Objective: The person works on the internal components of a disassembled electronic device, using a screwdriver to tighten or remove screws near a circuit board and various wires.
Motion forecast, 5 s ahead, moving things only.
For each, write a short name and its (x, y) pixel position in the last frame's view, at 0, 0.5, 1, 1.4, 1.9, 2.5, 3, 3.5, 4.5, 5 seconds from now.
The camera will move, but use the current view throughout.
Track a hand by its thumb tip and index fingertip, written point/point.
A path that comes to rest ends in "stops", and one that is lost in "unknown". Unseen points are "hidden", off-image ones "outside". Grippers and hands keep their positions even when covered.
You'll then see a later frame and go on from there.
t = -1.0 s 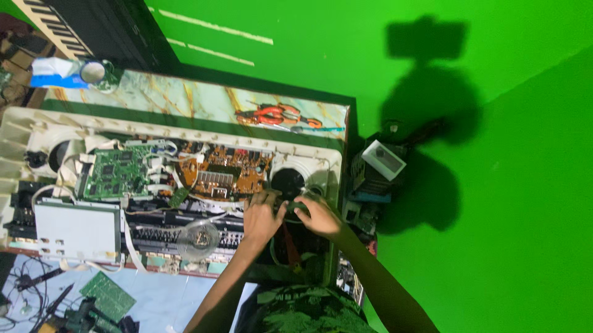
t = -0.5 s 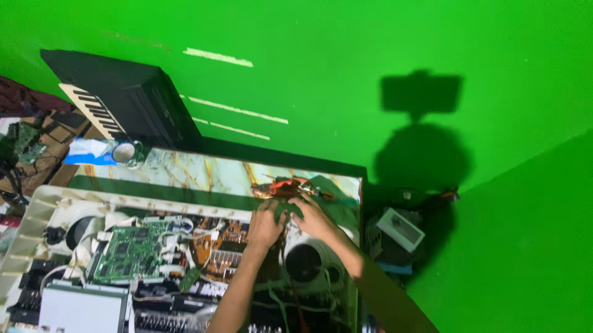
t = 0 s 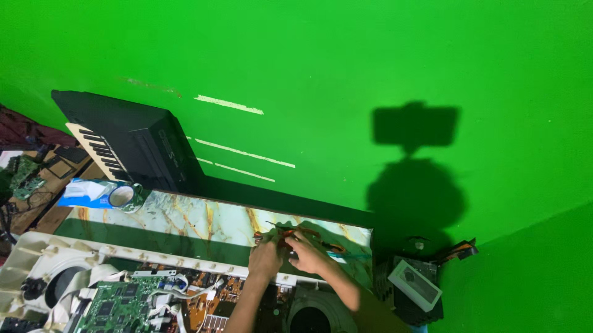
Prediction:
red-orange handled pliers: (286, 237) (290, 240) (288, 268) outside outside outside outside outside outside outside
small dark green circuit board: (295, 276) (292, 289) (289, 304) outside hidden hidden outside outside hidden hidden
left hand: (284, 250)/(278, 237) (283, 248)/(278, 231) (305, 294)/(287, 292) outside outside outside outside outside outside outside
right hand: (291, 262)/(286, 241) (293, 250)/(291, 236) (312, 310)/(310, 287) outside outside outside outside outside outside outside

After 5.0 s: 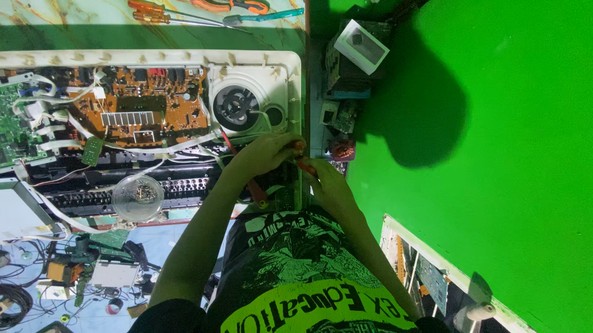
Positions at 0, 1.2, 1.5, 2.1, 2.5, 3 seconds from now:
left hand: (295, 151)/(301, 139) (293, 162)/(299, 150) stops

